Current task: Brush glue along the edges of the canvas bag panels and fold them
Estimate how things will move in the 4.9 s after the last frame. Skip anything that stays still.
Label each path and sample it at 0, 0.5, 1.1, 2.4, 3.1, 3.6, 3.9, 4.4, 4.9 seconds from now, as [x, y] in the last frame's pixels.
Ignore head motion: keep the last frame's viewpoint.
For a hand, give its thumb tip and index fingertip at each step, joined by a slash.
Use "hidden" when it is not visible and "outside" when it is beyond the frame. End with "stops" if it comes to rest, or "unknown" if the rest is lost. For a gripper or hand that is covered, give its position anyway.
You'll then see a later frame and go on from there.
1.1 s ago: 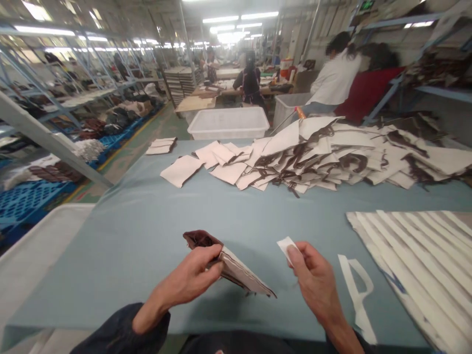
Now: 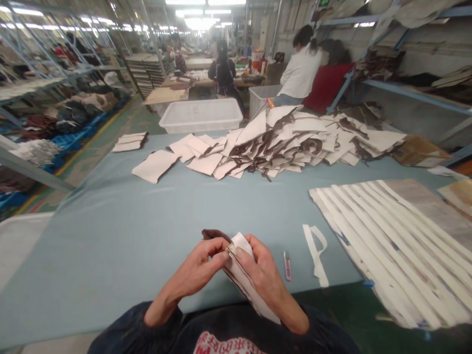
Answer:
cream canvas bag with brown lining: [240, 275] [225, 266] [222, 254] [225, 240] [223, 239] [222, 237] [220, 239] [213, 239] [212, 241]
small white fabric strip: [242, 245] [235, 240] [232, 234] [238, 231] [235, 229] [236, 224] [231, 229] [231, 234] [225, 236]
left hand: [231, 253]/[230, 264] [229, 247]/[222, 259] [224, 243]/[222, 253] [224, 234]/[221, 241] [224, 230]/[222, 241] [224, 230]/[219, 242] [224, 230]/[221, 241] [219, 229]/[217, 243] [216, 230]/[212, 245]
right hand: [233, 247]/[234, 252] [228, 242]/[230, 249] [226, 235]/[227, 242] [233, 228]/[233, 218] [227, 227]/[228, 232] [233, 222]/[235, 232] [229, 224]/[229, 236] [225, 230]/[229, 241] [224, 233]/[226, 243]

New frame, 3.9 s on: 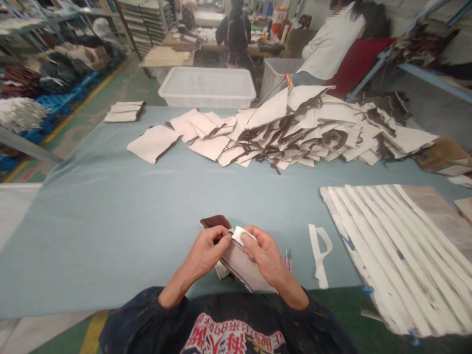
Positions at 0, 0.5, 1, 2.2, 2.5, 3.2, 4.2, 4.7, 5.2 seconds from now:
cream canvas bag with brown lining: [235, 259] [228, 257] [226, 259] [223, 258] [223, 258] [222, 256] [221, 261] [221, 263] [219, 268]
small white fabric strip: [242, 236] [240, 240] [233, 241] [230, 241] [230, 241] [230, 239] [229, 243] [228, 246] [229, 262]
left hand: [233, 235]/[228, 247] [227, 234]/[223, 248] [223, 234]/[216, 250] [221, 235]/[220, 246] [221, 236]/[220, 247] [220, 235]/[218, 246] [220, 245]/[220, 246] [219, 247]/[219, 248] [219, 252]/[218, 256]
right hand: [241, 232]/[238, 243] [235, 236]/[237, 246] [232, 238]/[233, 249] [228, 237]/[226, 244] [227, 236]/[226, 243] [226, 233]/[228, 241] [222, 236]/[224, 242] [221, 238]/[223, 243] [219, 244]/[224, 244]

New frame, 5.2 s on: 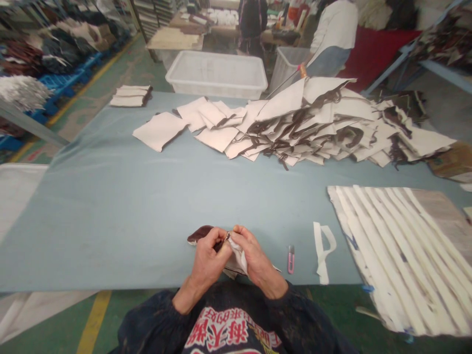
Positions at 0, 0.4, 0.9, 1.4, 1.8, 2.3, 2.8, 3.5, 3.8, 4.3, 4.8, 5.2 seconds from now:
cream canvas bag with brown lining: [229, 258] [225, 261] [223, 268] [226, 279] [233, 282] [232, 280] [240, 280] [246, 294] [243, 302] [256, 306] [262, 304] [270, 310]
small white fabric strip: [238, 253] [235, 254] [236, 250] [238, 262] [244, 261] [240, 258] [251, 265] [240, 274] [242, 275] [247, 276] [264, 289] [277, 296]
left hand: [228, 242]/[228, 246] [226, 245]/[226, 246] [223, 245]/[225, 246] [233, 249]/[220, 263] [231, 248]/[222, 265] [227, 236]/[217, 252] [242, 243]/[225, 261] [240, 255]/[228, 273] [242, 259]/[228, 274] [252, 286]/[240, 287] [268, 288]/[243, 296] [274, 291]/[249, 294]
right hand: [229, 234]/[233, 235] [228, 238]/[230, 232] [232, 253]/[234, 250] [230, 263]/[235, 270] [246, 263]/[249, 276] [254, 266]/[254, 283] [292, 276]/[289, 273] [236, 286]/[246, 275] [238, 293]/[249, 277] [244, 301]/[251, 279] [260, 272]/[256, 277] [276, 283]/[268, 270]

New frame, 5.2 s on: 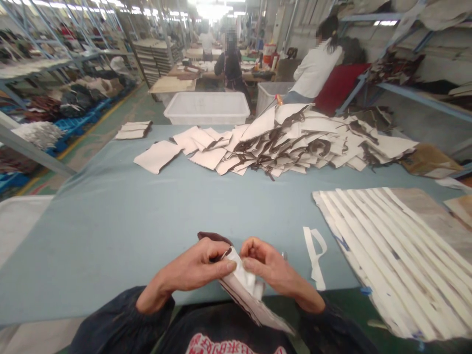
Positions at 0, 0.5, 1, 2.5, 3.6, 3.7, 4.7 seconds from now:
cream canvas bag with brown lining: [239, 285] [236, 287] [231, 296] [233, 303] [237, 296] [235, 295] [242, 288]
small white fabric strip: [245, 274] [242, 283] [236, 295] [232, 298] [237, 306] [237, 305] [239, 301]
left hand: [239, 267]/[222, 275] [235, 251]/[223, 257] [224, 264]/[220, 271] [221, 272]/[233, 270] [230, 275]/[214, 285] [229, 274]/[214, 286] [240, 271]/[225, 287]
right hand: [241, 261]/[243, 258] [224, 263]/[240, 251] [233, 269]/[238, 272] [236, 264]/[234, 273] [253, 280]/[235, 281] [244, 275]/[241, 284] [241, 275]/[242, 278]

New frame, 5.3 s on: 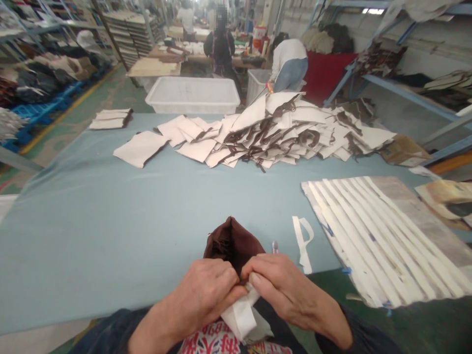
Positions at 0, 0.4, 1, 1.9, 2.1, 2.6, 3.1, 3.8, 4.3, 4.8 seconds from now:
cream canvas bag with brown lining: [237, 281] [234, 281] [242, 269] [231, 283] [228, 283] [224, 283] [223, 279] [223, 265] stops
left hand: [248, 288]/[233, 296] [240, 309]/[220, 280] [229, 247]/[230, 253] [223, 239]/[220, 248] [230, 243]/[220, 249] [224, 239]/[216, 245] [221, 228]/[208, 241] [217, 226]/[212, 240] [219, 225]/[214, 240] [215, 233]/[210, 241]
right hand: [250, 277]/[247, 292] [240, 276]/[251, 297] [253, 234]/[255, 239] [230, 241]/[233, 243] [226, 240]/[231, 243] [223, 237]/[228, 241] [218, 234]/[225, 241] [226, 228]/[220, 234] [227, 227]/[225, 232] [225, 229]/[225, 234]

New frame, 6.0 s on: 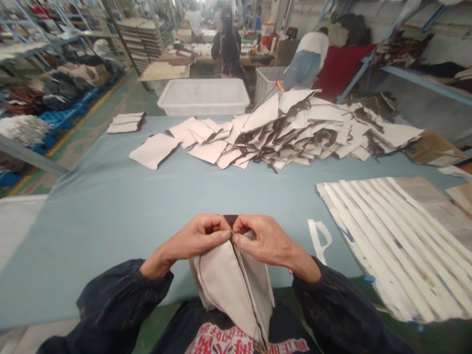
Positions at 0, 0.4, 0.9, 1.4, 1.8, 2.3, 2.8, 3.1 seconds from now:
left hand: [234, 233]/[225, 242] [224, 238]/[222, 244] [224, 236]/[224, 242] [227, 235]/[226, 245] [228, 240]/[233, 241] [228, 240]/[225, 250] [230, 242]/[227, 247] [236, 244]/[229, 256]
right hand: [235, 237]/[236, 239] [233, 239]/[233, 243] [235, 239]/[232, 241] [239, 237]/[239, 239] [240, 238]/[238, 239] [239, 243]/[234, 245] [234, 241]/[243, 248] [239, 243]/[250, 250]

